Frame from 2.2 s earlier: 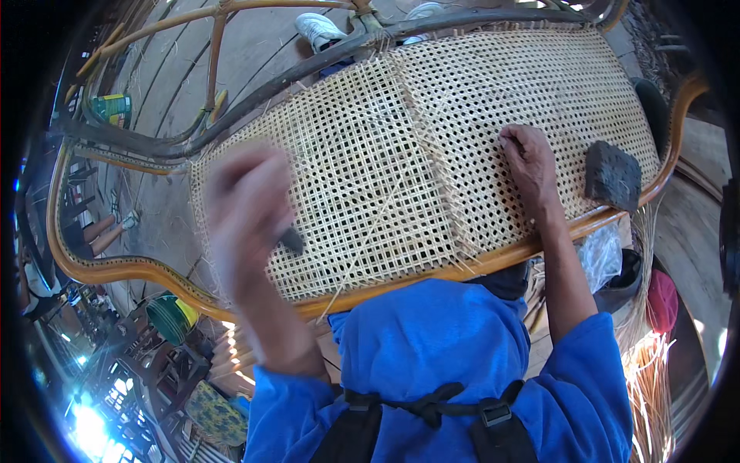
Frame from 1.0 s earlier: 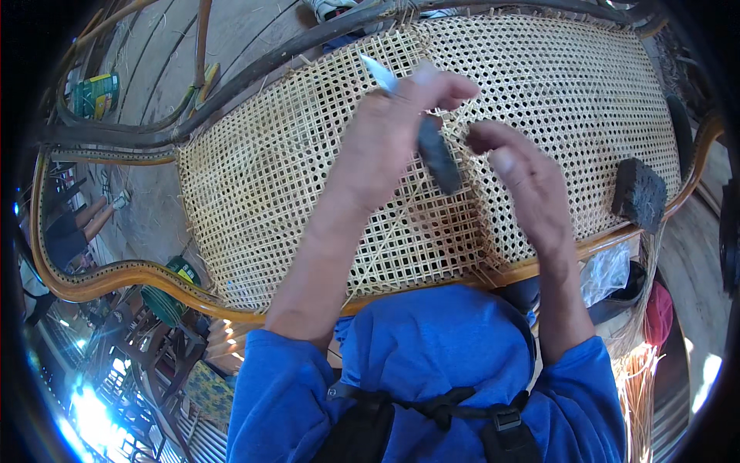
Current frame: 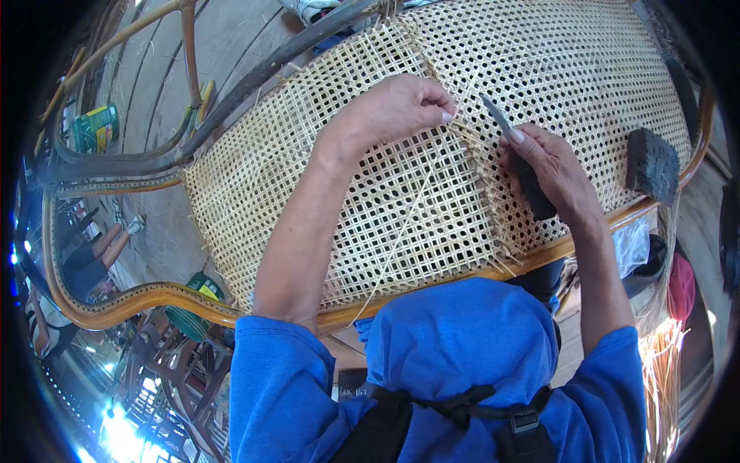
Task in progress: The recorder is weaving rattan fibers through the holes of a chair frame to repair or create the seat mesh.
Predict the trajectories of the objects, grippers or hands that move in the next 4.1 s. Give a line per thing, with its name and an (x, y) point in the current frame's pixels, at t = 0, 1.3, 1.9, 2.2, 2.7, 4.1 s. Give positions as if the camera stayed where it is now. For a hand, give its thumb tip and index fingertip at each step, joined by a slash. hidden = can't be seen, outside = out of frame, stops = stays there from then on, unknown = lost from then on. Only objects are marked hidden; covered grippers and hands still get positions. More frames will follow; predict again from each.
knife with black handle: (519, 160) (504, 162) (531, 175) (530, 174) (527, 168) (493, 111)
thin rattan strand: (462, 126) (459, 126) (454, 119) (454, 121) (449, 115) (460, 120)
left hand: (455, 113)/(456, 110) (439, 99)/(429, 106) (440, 100)/(431, 103) (438, 102)/(426, 101) (438, 100)/(432, 94) (451, 106)/(451, 96)
right hand: (514, 130)/(506, 148) (485, 139)/(491, 162) (520, 153)/(518, 174) (520, 151)/(516, 173) (517, 150)/(515, 168) (505, 104)/(528, 113)

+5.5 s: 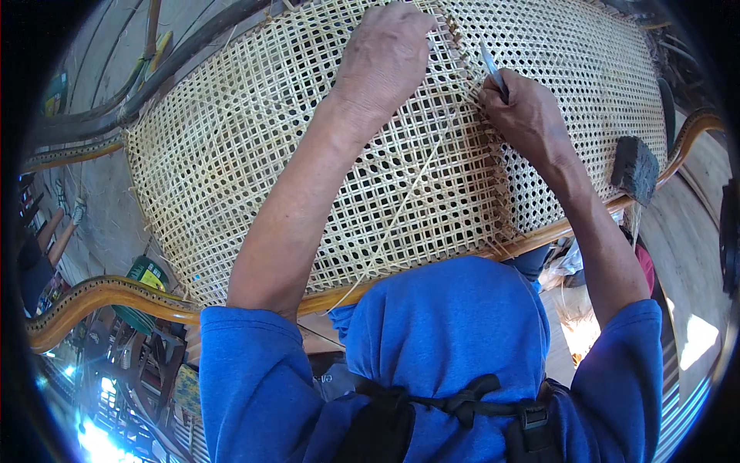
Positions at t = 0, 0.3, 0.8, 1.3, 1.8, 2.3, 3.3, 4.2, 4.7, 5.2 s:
knife with black handle: (501, 86) (490, 80) (480, 81) (503, 89) (528, 113) (526, 115) (512, 106) (501, 128) stops
thin rattan strand: (465, 79) (461, 73) (459, 78) (468, 83) (477, 102) (472, 104) (485, 109) (472, 103) (472, 102) (477, 99)
left hand: (425, 46)/(436, 28) (440, 49)/(446, 31) (440, 50)/(443, 27) (429, 47)/(434, 19) (446, 80)/(455, 79) (451, 88)/(456, 80) (476, 99)/(470, 102) (461, 92)/(444, 100) (459, 90)/(441, 100) (463, 93)/(448, 108)
right hand: (488, 94)/(495, 100) (481, 85)/(489, 93) (485, 96)/(494, 94) (496, 100)/(504, 110) (519, 115)/(522, 129) (519, 113)/(519, 126) (501, 111)/(504, 122) (514, 133)/(528, 147) (510, 128)/(533, 149) (505, 133)/(523, 154)

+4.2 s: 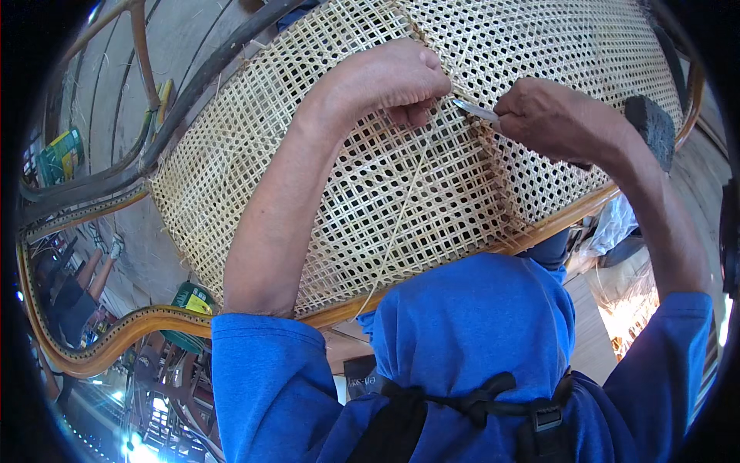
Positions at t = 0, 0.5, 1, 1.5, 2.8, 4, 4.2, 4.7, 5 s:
knife with black handle: (491, 117) (489, 117) (486, 118) (545, 139) (479, 32) (533, 24) (594, 36) (566, 72) (591, 86)
thin rattan strand: (456, 97) (455, 97) (457, 94) (459, 92) (448, 86) (463, 81) (457, 83) (458, 83) (450, 82)
left hand: (442, 89)/(427, 101) (440, 87)/(424, 102) (442, 91)/(431, 109) (442, 87)/(428, 102) (432, 88)/(428, 95) (433, 87)/(431, 90) (427, 86)/(425, 90) (437, 83)/(430, 86) (432, 81)/(422, 80)
right hand: (505, 119)/(525, 131) (500, 115)/(529, 132) (497, 122)/(521, 140) (551, 164)/(539, 133) outside outside unknown

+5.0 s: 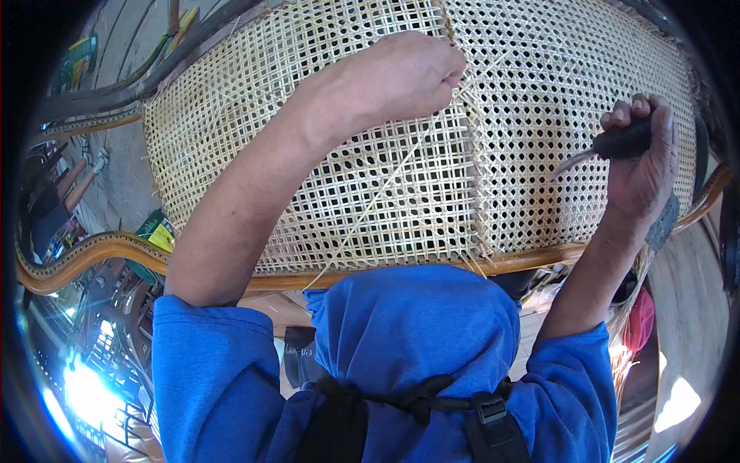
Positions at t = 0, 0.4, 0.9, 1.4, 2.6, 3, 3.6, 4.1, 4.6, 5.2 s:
knife with black handle: (608, 145) (542, 83) (514, 75) (537, 87) (501, 111) (485, 105) (493, 102) (484, 104) (519, 94) (508, 123)
thin rattan strand: (465, 90) (463, 92) (462, 92) (464, 93) (477, 100) (478, 95) (473, 95) (468, 99) (482, 99) (479, 95)
left hand: (446, 83)/(437, 79) (443, 86)/(441, 84) (443, 86)/(440, 84) (448, 84)/(442, 86) (454, 86)/(455, 85) (457, 87)/(455, 81) (448, 82)/(453, 80) (450, 84)/(447, 87) (446, 79)/(443, 81) (450, 80)/(451, 86)
right hand: (663, 119)/(651, 100) (588, 45)/(595, 37) (543, 30)/(557, 30) (579, 57)/(583, 55) (505, 116)/(531, 119) (507, 99)/(516, 97) (502, 103)/(531, 106) (491, 108)/(517, 105) (493, 112)/(516, 115) (496, 124)/(484, 105)

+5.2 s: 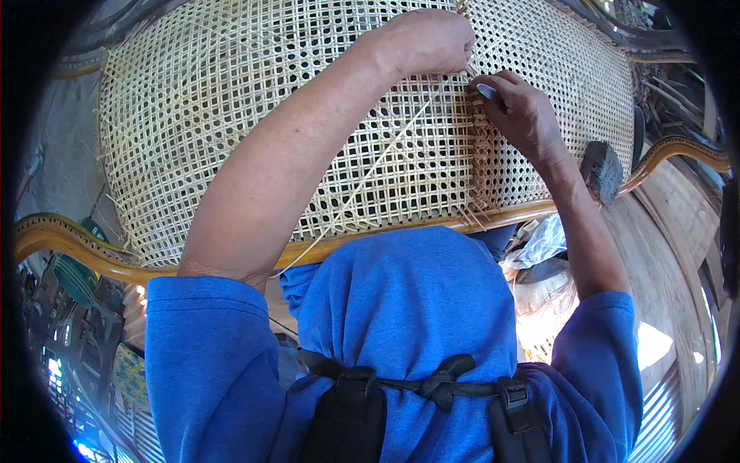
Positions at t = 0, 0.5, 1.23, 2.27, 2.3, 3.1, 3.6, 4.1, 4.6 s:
knife with black handle: (494, 97) (492, 93) (529, 80) (498, 100) (495, 97) (505, 113) (492, 103) (484, 75) (476, 75)
thin rattan strand: (472, 72) (468, 71) (475, 80) (461, 61) (458, 62) (463, 68) (468, 78) (462, 70) (466, 74)
left hand: (450, 55)/(448, 62) (451, 53)/(445, 62) (460, 73)/(459, 67) (440, 57)/(446, 48) (438, 57)/(444, 48) (429, 38)/(439, 30) (448, 55)/(462, 51) (455, 49)/(458, 44) (458, 55)/(455, 50)
right hand: (482, 98)/(473, 81) (479, 94)/(473, 78) (507, 70)/(506, 62) (478, 86)/(484, 111) (474, 83)/(481, 109) (481, 92)/(487, 107) (479, 102)/(481, 119) (483, 82)/(484, 85) (480, 84)/(481, 86)

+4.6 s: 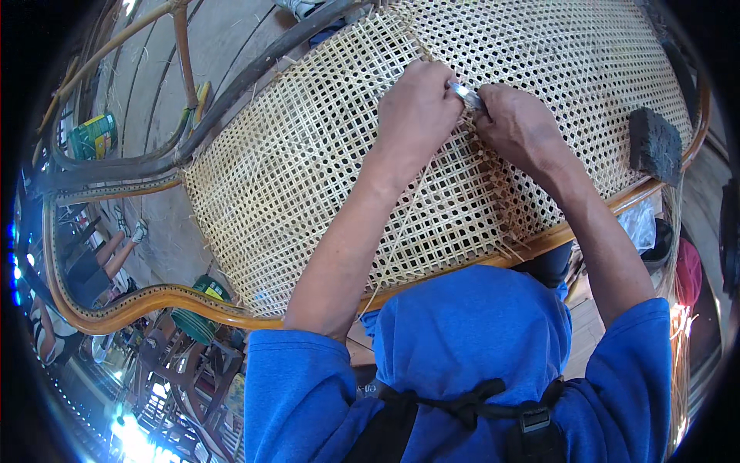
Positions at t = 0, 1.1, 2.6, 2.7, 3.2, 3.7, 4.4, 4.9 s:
knife with black handle: (476, 103) (516, 106) (499, 127) (503, 131) (535, 150) (540, 139) (517, 100) (481, 102)
thin rattan strand: (466, 106) (461, 108) (465, 116) (470, 118) (467, 117) (459, 114) (451, 102) (460, 104)
left hand: (447, 93)/(445, 88) (452, 100)/(443, 113) (440, 95)/(432, 105) (440, 96)/(431, 106) (438, 86)/(432, 88) (441, 96)/(443, 87) (434, 100)/(441, 85) (444, 106)/(448, 95)
right hand: (482, 110)/(488, 110) (496, 102)/(505, 96) (499, 138)/(499, 133) (504, 143)/(503, 139) (536, 162)/(529, 145) (538, 148)/(529, 131) (505, 108)/(513, 102) (476, 107)/(485, 105)

